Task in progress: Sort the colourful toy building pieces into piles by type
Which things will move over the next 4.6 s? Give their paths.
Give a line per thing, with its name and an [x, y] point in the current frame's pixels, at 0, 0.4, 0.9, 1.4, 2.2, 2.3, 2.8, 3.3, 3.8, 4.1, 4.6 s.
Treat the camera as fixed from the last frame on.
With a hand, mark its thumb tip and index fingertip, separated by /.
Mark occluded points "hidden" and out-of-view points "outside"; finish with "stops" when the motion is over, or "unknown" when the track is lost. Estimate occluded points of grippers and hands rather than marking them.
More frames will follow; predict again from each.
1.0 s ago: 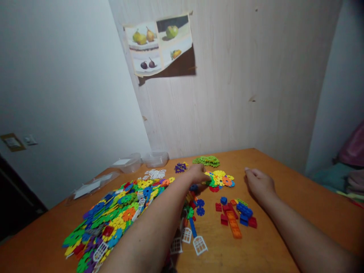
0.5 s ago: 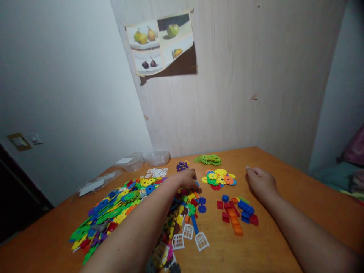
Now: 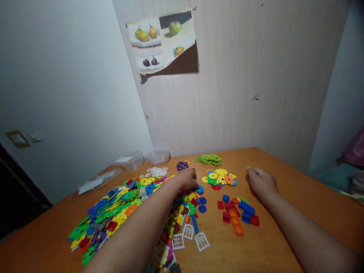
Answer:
light blue flower disc: [200, 190] [200, 188] [208, 174] [212, 175] [212, 175] [212, 175] hidden hidden hidden hidden hidden
light blue flower disc: hidden hidden hidden hidden [192, 183] [195, 180] [206, 173] [213, 175] stops
left hand: [196, 188]/[195, 185] [201, 194]/[199, 189] [207, 172]/[205, 175] [198, 187]/[196, 183] [194, 183]/[194, 180] [196, 179]/[195, 178] [204, 173]/[204, 172] unknown

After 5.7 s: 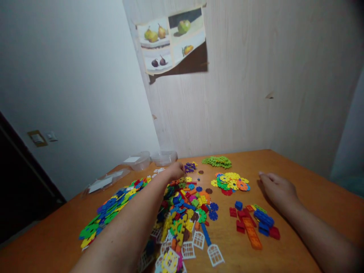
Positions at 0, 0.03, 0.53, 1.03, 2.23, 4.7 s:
yellow flower disc: [188, 180] [188, 180] [190, 179] [191, 179] [226, 178] hidden
left hand: [187, 177]/[184, 176] [186, 179]/[184, 177] [186, 186]/[189, 181] [191, 179]/[190, 174] [181, 184]/[181, 179] [137, 166]/[137, 182]
right hand: [260, 173]/[264, 187] [259, 173]/[264, 187] [260, 173]/[265, 187] [260, 173]/[266, 187] [260, 173]/[266, 188] [229, 172]/[236, 179]

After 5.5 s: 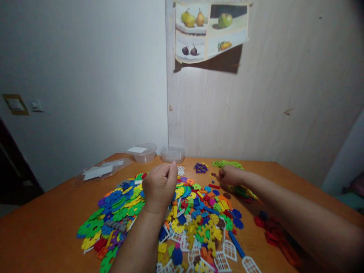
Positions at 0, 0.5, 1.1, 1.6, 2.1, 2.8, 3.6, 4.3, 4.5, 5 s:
small brown flower disc: [227, 196] [226, 196] [216, 173] [215, 175] hidden hidden hidden hidden hidden hidden
small light blue flower disc: [208, 189] [208, 189] [208, 189] [208, 189] [208, 189] [209, 181] [210, 174] [207, 175] [206, 176] [203, 177]
tiny dark purple piece: [213, 182] [213, 182] [213, 182] [213, 182] [213, 182] [213, 182] [205, 175] [199, 169] hidden hidden
right hand: [227, 188]/[226, 186] [234, 200]/[228, 196] [213, 175]/[220, 174] [221, 184]/[222, 185] [215, 190]/[213, 188] unknown

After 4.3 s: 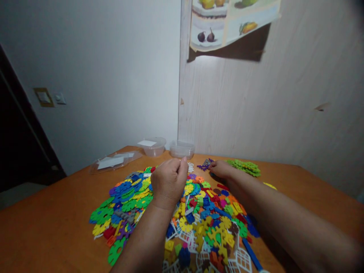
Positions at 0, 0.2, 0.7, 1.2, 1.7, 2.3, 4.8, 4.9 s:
right hand: [210, 170]/[210, 173] [212, 173]/[213, 174] [223, 191]/[222, 190] [218, 195]/[219, 192] [217, 197]/[220, 192] [218, 172]/[222, 173] [219, 169]/[220, 169] [220, 172]/[221, 171]

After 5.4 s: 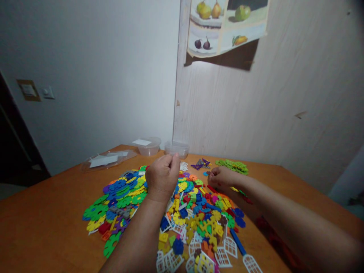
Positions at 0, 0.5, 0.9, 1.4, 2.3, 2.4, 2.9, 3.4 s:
orange flower disc: [193, 177] [193, 177] [195, 175] [193, 175] [221, 163] [236, 166] [248, 184] hidden
left hand: [176, 157]/[170, 172] [159, 150]/[160, 167] [154, 150]/[157, 163] [158, 148]/[162, 160] [191, 167]/[190, 171] [188, 163]/[187, 168] [161, 152]/[161, 155] [148, 155]/[148, 156]
right hand: [212, 184]/[214, 184] [196, 183]/[194, 179] [196, 178]/[198, 175] [195, 176]/[196, 176] [221, 162]/[226, 165] [236, 164]/[240, 168] [257, 178]/[259, 182] [197, 182]/[201, 185]

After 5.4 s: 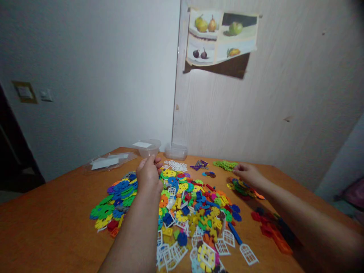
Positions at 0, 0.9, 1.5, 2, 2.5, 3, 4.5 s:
green flower disc: hidden hidden [195, 186] [210, 177] [244, 183] hidden hidden
right hand: [230, 169]/[230, 171] [191, 189]/[192, 186] [191, 182]/[200, 185] [214, 175]/[211, 174] [246, 172]/[245, 170] [206, 179]/[208, 181] [231, 170]/[231, 170]

